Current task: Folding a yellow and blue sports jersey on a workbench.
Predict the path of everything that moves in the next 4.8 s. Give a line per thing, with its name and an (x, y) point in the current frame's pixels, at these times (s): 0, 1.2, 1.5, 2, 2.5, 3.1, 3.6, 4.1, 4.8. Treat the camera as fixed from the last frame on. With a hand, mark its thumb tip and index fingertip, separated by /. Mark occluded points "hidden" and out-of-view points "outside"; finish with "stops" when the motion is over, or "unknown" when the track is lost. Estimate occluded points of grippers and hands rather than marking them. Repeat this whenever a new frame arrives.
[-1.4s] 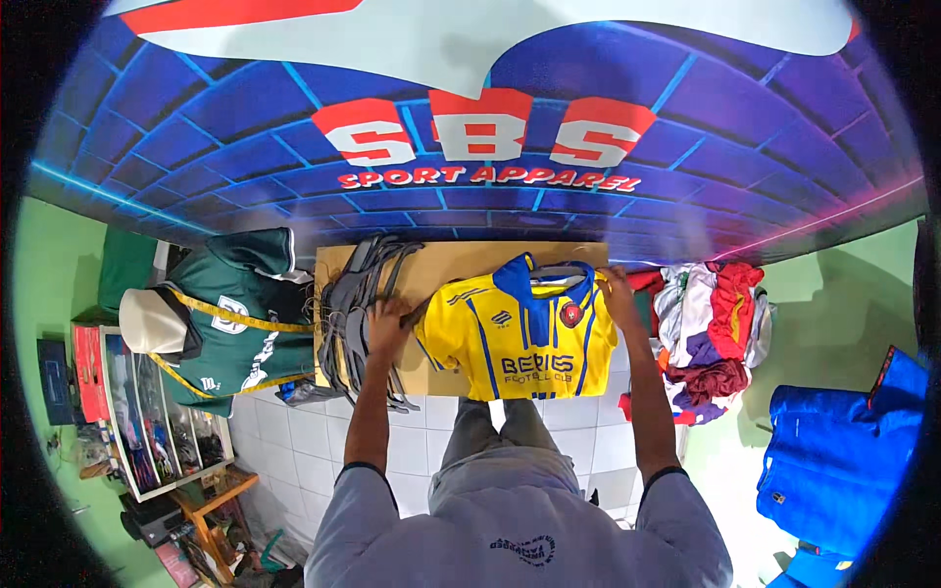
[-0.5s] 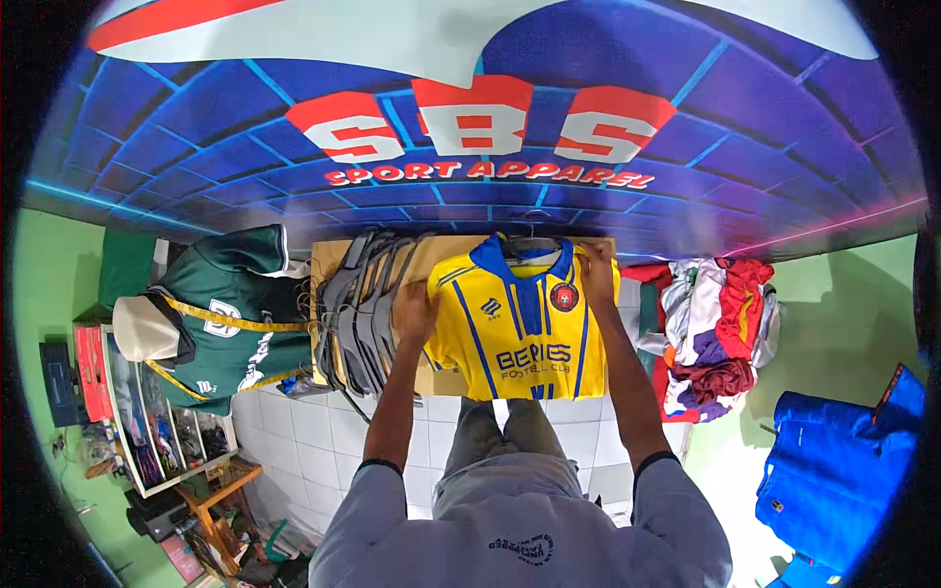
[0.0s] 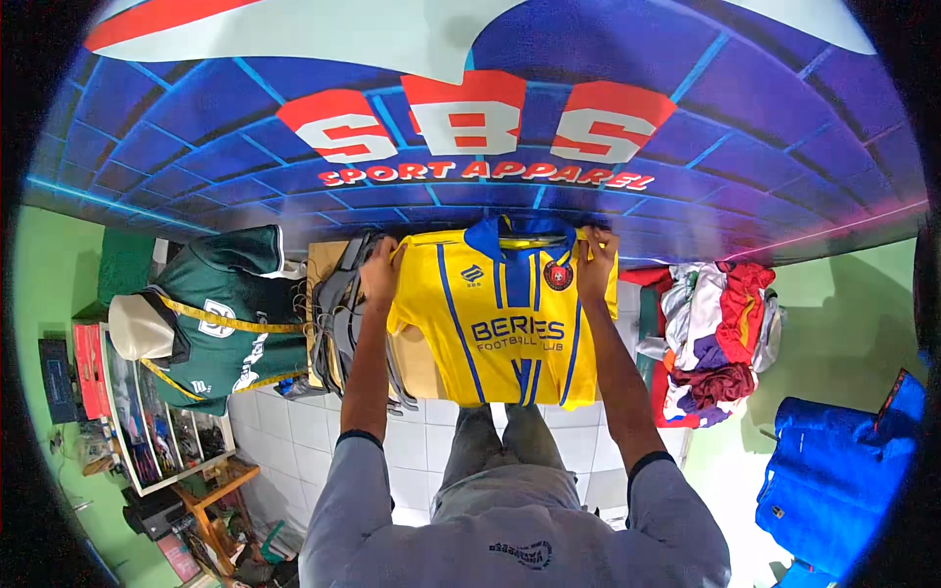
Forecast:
left hand: (400, 250)/(392, 250) (453, 397)/(447, 386) (432, 401)/(428, 395) (422, 396)/(426, 391) (427, 394)/(423, 392) (507, 339)/(503, 317) (464, 330)/(450, 309) (505, 309)/(506, 286) (458, 282)/(453, 258)
right hand: (580, 242)/(582, 227) (583, 398)/(583, 388) (587, 395)/(588, 391) (615, 390)/(611, 386) (612, 391)/(615, 380) (519, 345)/(515, 321) (573, 330)/(578, 305) (525, 313)/(522, 287) (567, 294)/(565, 268)

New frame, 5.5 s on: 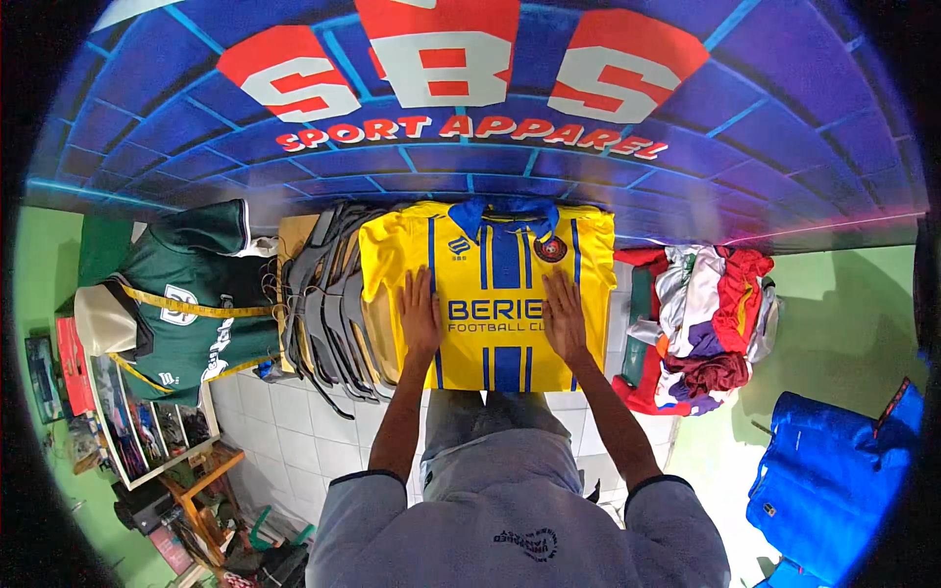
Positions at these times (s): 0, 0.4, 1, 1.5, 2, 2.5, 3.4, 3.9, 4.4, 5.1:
left hand: (438, 296)/(430, 272) (430, 281)/(421, 255) (490, 285)/(496, 260) (473, 269)/(480, 244) (462, 309)/(463, 283) (454, 278)/(455, 252) (422, 296)/(424, 270) (406, 291)/(400, 272) (393, 294)/(389, 290) (381, 253)/(380, 250)
right hand: (547, 304)/(546, 276) (561, 295)/(560, 267) (497, 300)/(495, 273) (547, 278)/(543, 251) (509, 327)/(503, 299) (528, 291)/(521, 264) (578, 302)/(577, 274) (595, 299)/(603, 276) (597, 325)/(601, 317) (616, 282)/(620, 268)

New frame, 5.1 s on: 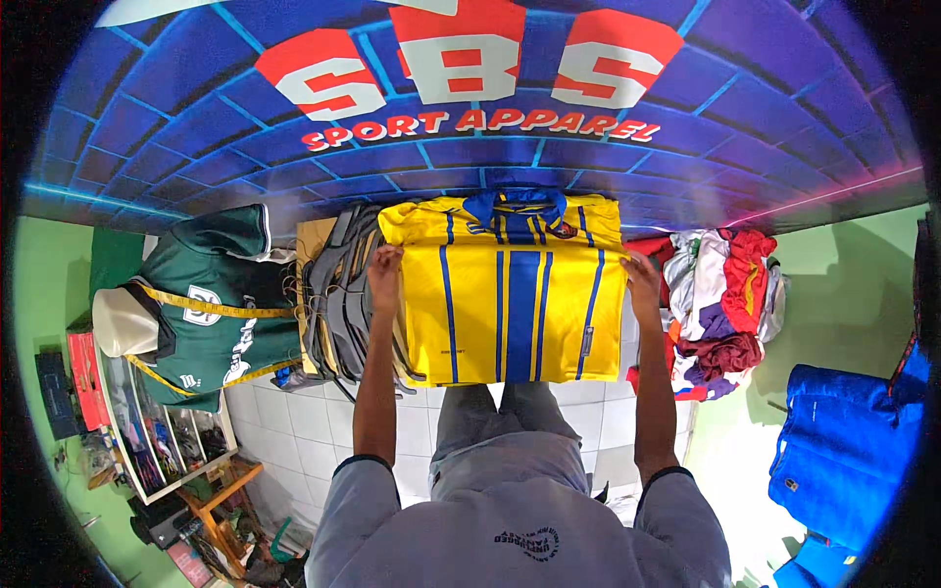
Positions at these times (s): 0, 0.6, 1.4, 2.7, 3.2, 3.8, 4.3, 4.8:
left hand: (398, 252)/(396, 249) (402, 245)/(383, 232) (469, 377)/(468, 361) (506, 332)/(502, 305) (447, 332)/(431, 310) (504, 277)/(502, 251) (451, 266)/(442, 242) (436, 278)/(429, 254)
right hand: (624, 266)/(627, 253) (623, 251)/(629, 239) (567, 375)/(569, 363) (509, 339)/(507, 312) (567, 333)/(571, 306) (520, 283)/(520, 253) (569, 277)/(573, 250) (595, 276)/(602, 248)

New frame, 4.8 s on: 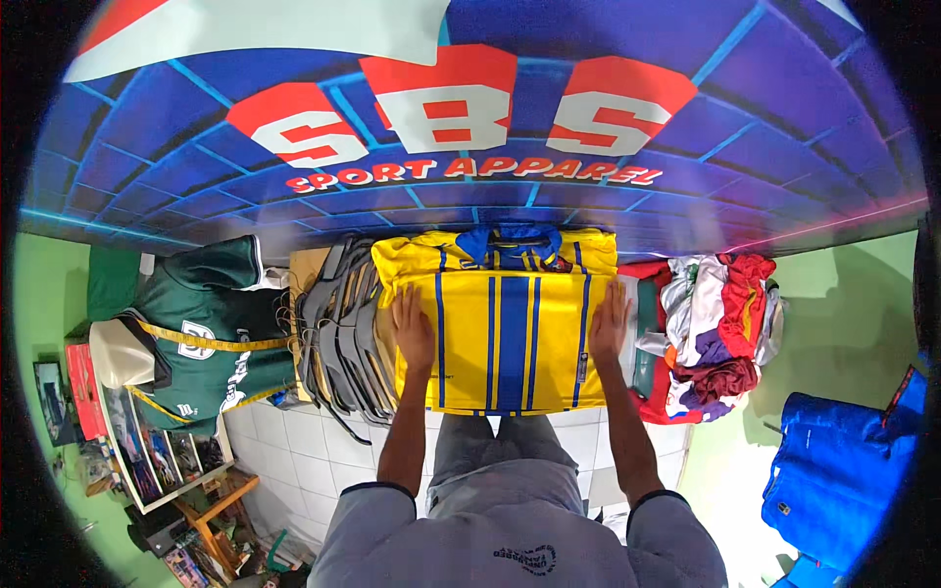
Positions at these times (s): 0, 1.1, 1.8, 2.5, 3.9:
yellow and blue sports jersey: (506, 322) (507, 324) (505, 319) (508, 324) (515, 359)
left hand: (431, 309)/(424, 285) (426, 376)/(426, 370) (430, 401)/(433, 404) (443, 432)/(440, 427) (474, 352)/(471, 330)
right hand: (592, 308)/(599, 281) (606, 364)/(628, 347) (603, 405)/(609, 403) (590, 426)/(594, 429) (595, 321)/(591, 311)

